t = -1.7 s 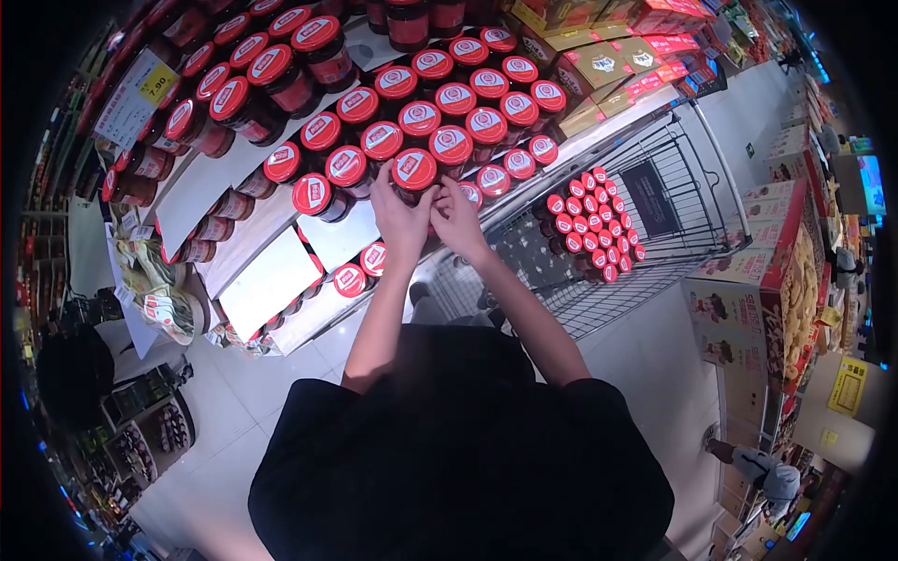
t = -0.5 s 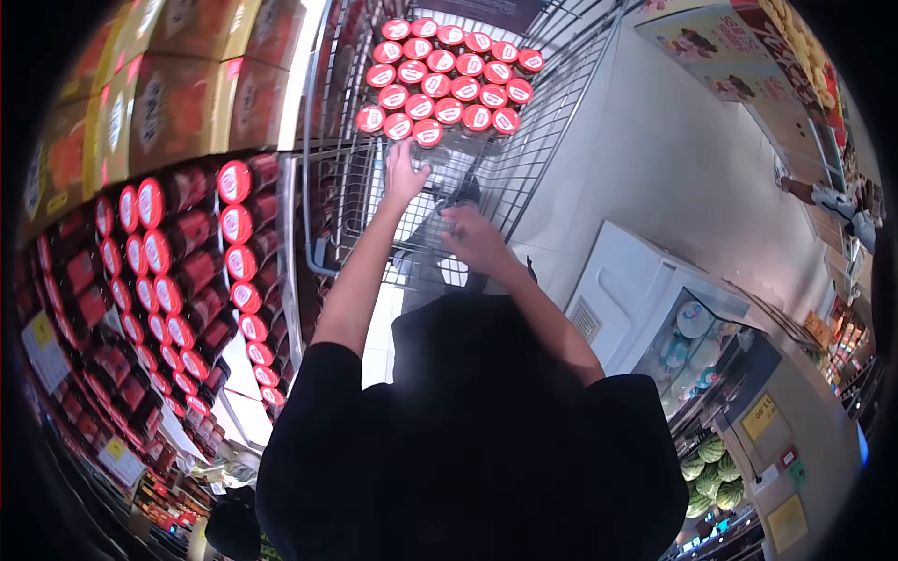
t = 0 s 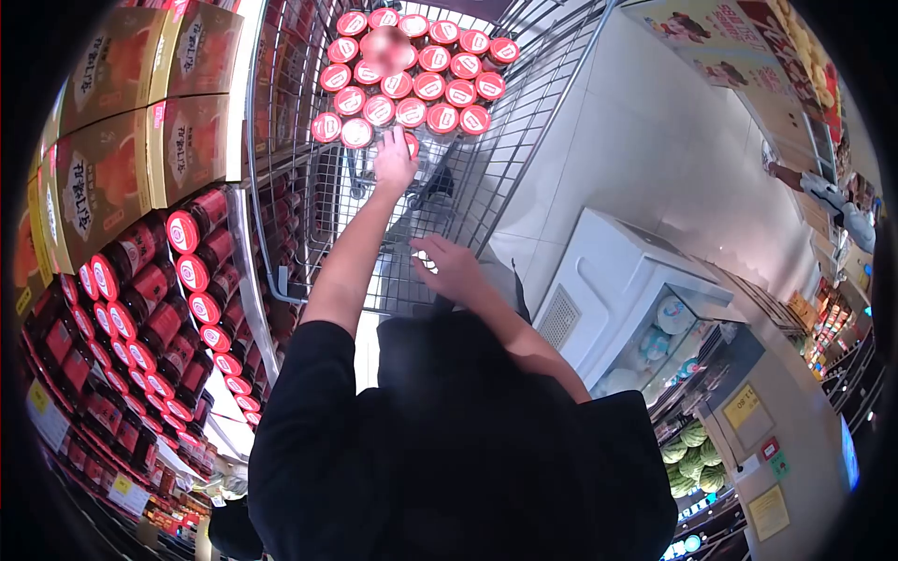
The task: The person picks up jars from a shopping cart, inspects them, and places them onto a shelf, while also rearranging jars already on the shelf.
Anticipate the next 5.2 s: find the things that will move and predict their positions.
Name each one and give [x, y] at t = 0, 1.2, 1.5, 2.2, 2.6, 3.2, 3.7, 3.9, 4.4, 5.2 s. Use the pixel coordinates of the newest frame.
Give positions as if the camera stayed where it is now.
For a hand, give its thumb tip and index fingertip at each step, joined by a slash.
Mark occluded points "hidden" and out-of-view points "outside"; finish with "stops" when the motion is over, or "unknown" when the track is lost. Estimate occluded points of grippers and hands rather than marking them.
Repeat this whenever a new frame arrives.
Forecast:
dark sauce jar with red lid: [404, 147] [256, 396] [234, 423] [202, 412] stops
left hand: [416, 159]/[400, 129] [255, 439]/[223, 412] [241, 449]/[212, 435] [202, 428]/[188, 436] [204, 421]/[192, 428] [205, 421]/[193, 432] [261, 397]/[241, 395] [295, 344]/[279, 331] [367, 200]/[346, 169] [376, 164]/[351, 144]
right hand: [416, 261]/[416, 246] [280, 420]/[261, 386] [242, 434]/[237, 422] [216, 412]/[215, 404] [224, 417]/[214, 404] [237, 414]/[220, 401] [297, 378]/[283, 372] [327, 353]/[315, 344] [404, 257]/[400, 252] [417, 240]/[416, 232]

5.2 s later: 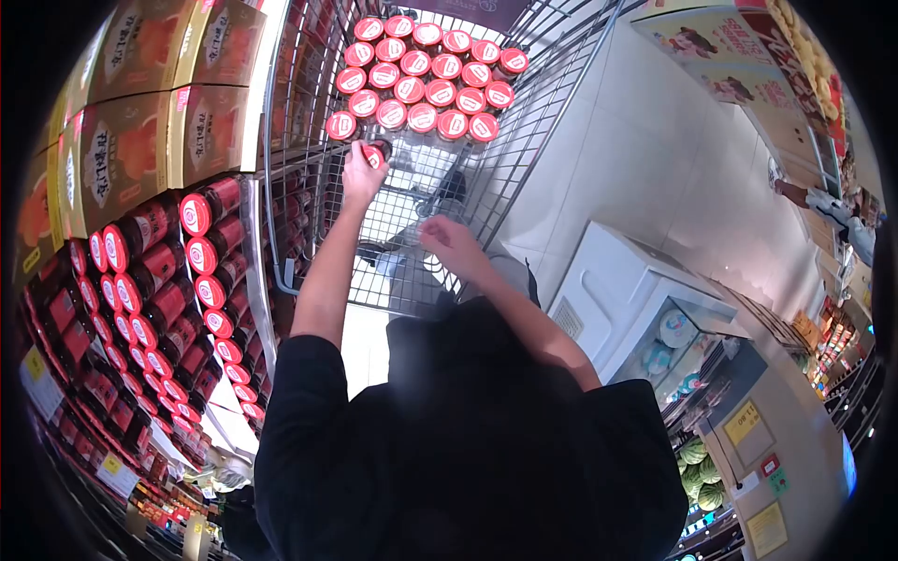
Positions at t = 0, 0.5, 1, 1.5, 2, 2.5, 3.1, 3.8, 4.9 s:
dark sauce jar with red lid: [375, 154] [333, 279] [258, 395] [231, 430] [207, 427] [207, 427] [209, 417] stops
left hand: [387, 165]/[363, 144] [318, 289]/[299, 269] [254, 429]/[215, 407] [235, 456]/[214, 449] [212, 430]/[198, 439] [211, 425]/[196, 439] [214, 417]/[204, 422] [227, 428]/[213, 434] [356, 143]/[341, 107]
right hand: [422, 238]/[422, 230] [364, 309]/[356, 255] [283, 422]/[261, 387] [238, 427]/[233, 417] [249, 420]/[246, 406] [252, 413]/[251, 402] [253, 402]/[252, 390] [264, 373]/[267, 358] [433, 198]/[436, 195]

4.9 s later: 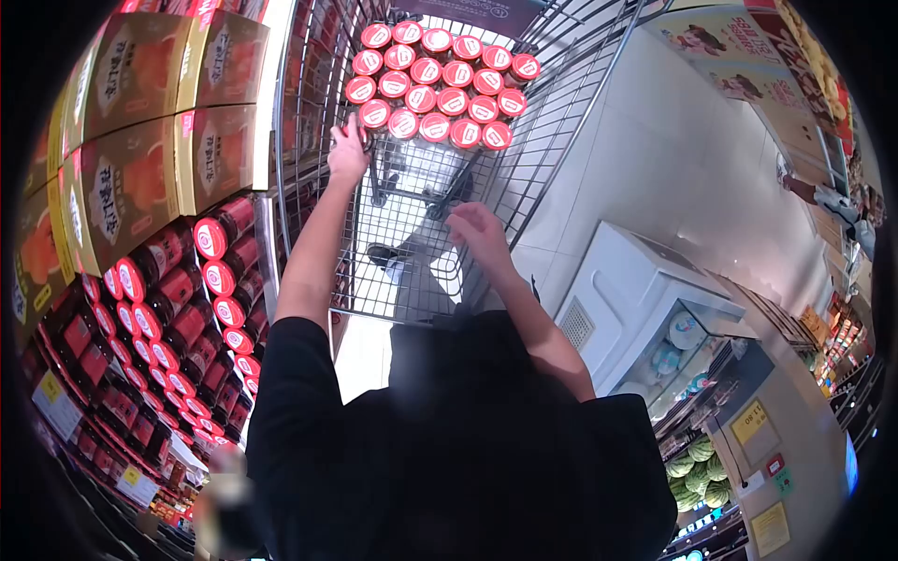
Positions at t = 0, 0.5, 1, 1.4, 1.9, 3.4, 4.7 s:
dark sauce jar with red lid: [354, 136] [372, 189] [322, 367] [284, 428] [304, 458] [283, 476] [128, 472]
left hand: [368, 154]/[351, 118] [383, 194]/[351, 180] [302, 382]/[295, 366] [293, 450]/[258, 428] [318, 480]/[277, 468] [301, 494]/[268, 488] [146, 466]/[121, 465]
right hand: [450, 218]/[453, 213] [428, 237]/[434, 229] [348, 377]/[338, 334] [307, 434]/[294, 398] [312, 445]/[306, 434] [314, 479]/[288, 460] [145, 486]/[108, 482]

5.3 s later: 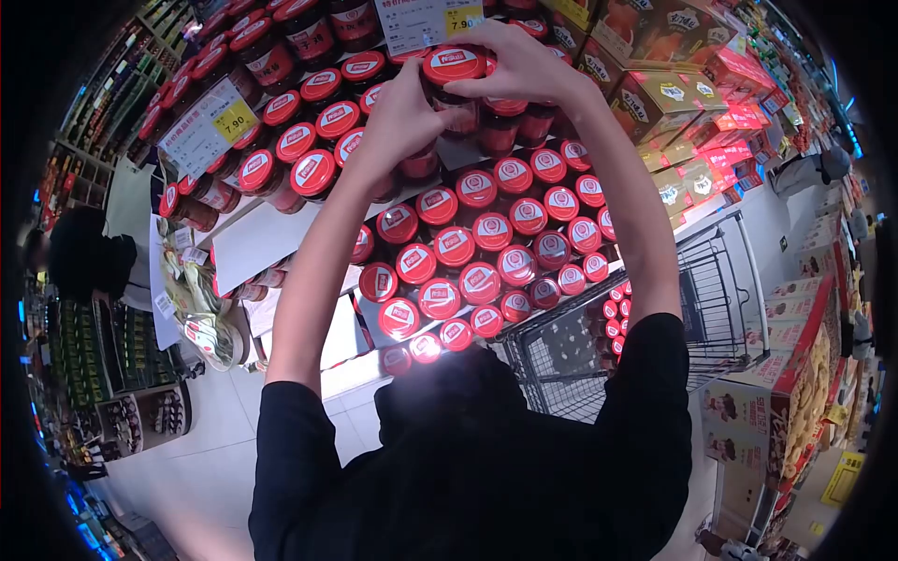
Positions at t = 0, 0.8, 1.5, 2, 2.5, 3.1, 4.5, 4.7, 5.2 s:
dark sauce jar with red lid: [455, 79] [440, 84] [430, 101] hidden hidden hidden hidden hidden hidden
metal wire shopping cart: [631, 320] [631, 320] [631, 320] [631, 320] [631, 320] [620, 335] [610, 350] [603, 353] [590, 359]
left hand: [471, 116]/[434, 71] [441, 113]/[412, 76] [427, 112]/[387, 65] [474, 368]/[482, 359] [477, 424]/[462, 433] [487, 421]/[493, 423] [492, 463]/[490, 457] [489, 476]/[486, 468] [477, 461]/[470, 449]
right hand: [456, 90]/[447, 43] [442, 98]/[432, 64] [474, 104]/[472, 60] [549, 346]/[552, 343] [536, 404]/[547, 394] [546, 415]/[548, 404] [515, 473]/[522, 451] [510, 475]/[511, 449] [488, 481]/[487, 453]

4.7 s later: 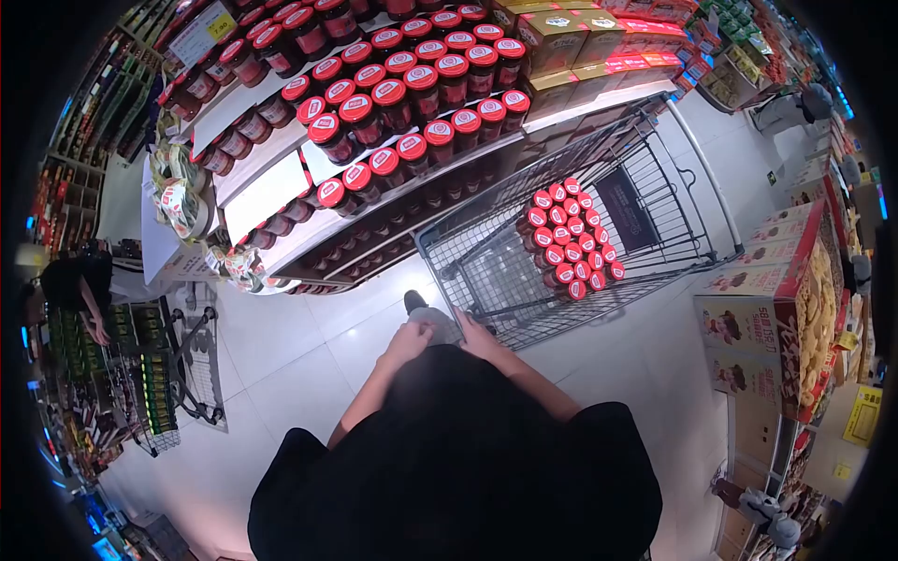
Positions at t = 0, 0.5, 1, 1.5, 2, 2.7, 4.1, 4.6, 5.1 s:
metal wire shopping cart: [564, 238] [551, 247] [542, 248] [522, 253] [523, 246] [525, 245] [515, 253] [505, 256] [493, 256]
left hand: [431, 328]/[431, 325] [422, 322]/[416, 316] [402, 299]/[399, 310] [383, 308]/[382, 318] [383, 298]/[383, 309] [388, 294]/[389, 301] [390, 296]/[385, 303] [384, 284]/[376, 284] [475, 248]/[486, 223]
right hand: [462, 340]/[458, 305] [440, 356]/[436, 320] [413, 353]/[411, 317] [382, 358]/[387, 322] [392, 351]/[388, 314] [396, 348]/[390, 313] [392, 339]/[389, 312] [394, 340]/[393, 314] [383, 324]/[396, 314]

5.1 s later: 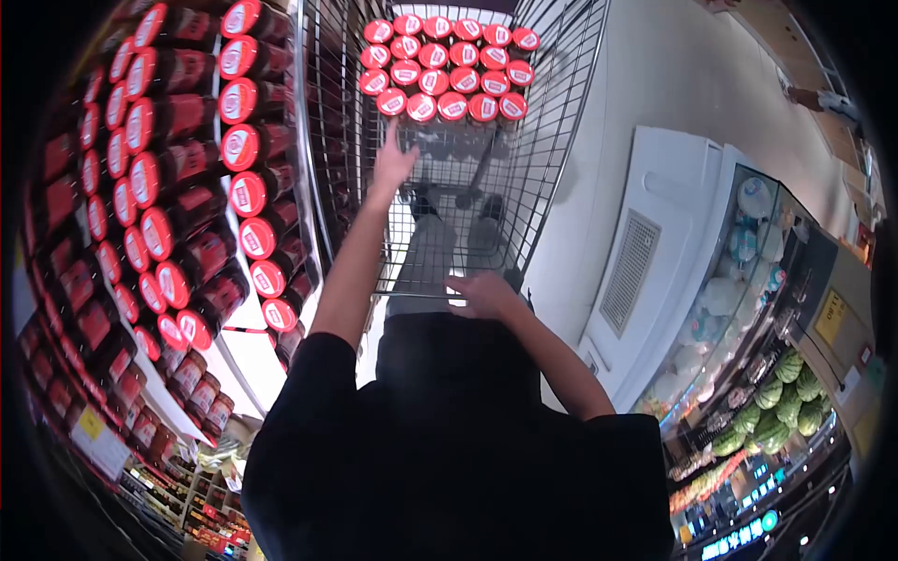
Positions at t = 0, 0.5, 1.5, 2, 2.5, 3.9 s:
orange chili jar with red lid: [421, 112] [421, 116] [417, 275] [364, 405] [303, 465] [145, 420]
left hand: [419, 148]/[394, 118] [434, 124]/[411, 100] [402, 303]/[364, 282] [359, 454]/[320, 441] [303, 518]/[267, 488] [141, 434]/[135, 437]
right hand: [453, 307]/[449, 284] [448, 301]/[456, 281] [463, 299]/[463, 265] [396, 438]/[367, 386] [311, 477]/[310, 478] [207, 435]/[181, 429]

